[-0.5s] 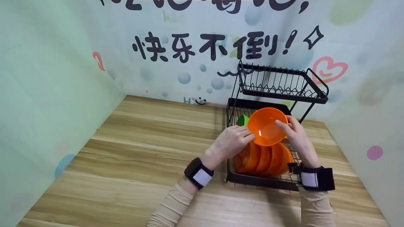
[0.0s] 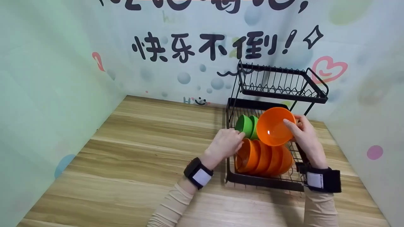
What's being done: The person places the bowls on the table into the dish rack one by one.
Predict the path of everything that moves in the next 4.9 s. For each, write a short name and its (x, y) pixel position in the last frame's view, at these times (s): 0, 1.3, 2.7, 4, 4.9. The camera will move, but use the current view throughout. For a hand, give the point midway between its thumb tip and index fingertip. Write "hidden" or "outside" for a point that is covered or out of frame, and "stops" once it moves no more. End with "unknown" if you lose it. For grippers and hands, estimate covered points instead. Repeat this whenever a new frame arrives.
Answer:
orange plastic bowl: (276, 127) (301, 133) (296, 156) (294, 159) (294, 161)
left hand: (240, 135) (230, 149) stops
right hand: (285, 113) (308, 116) (291, 142) stops

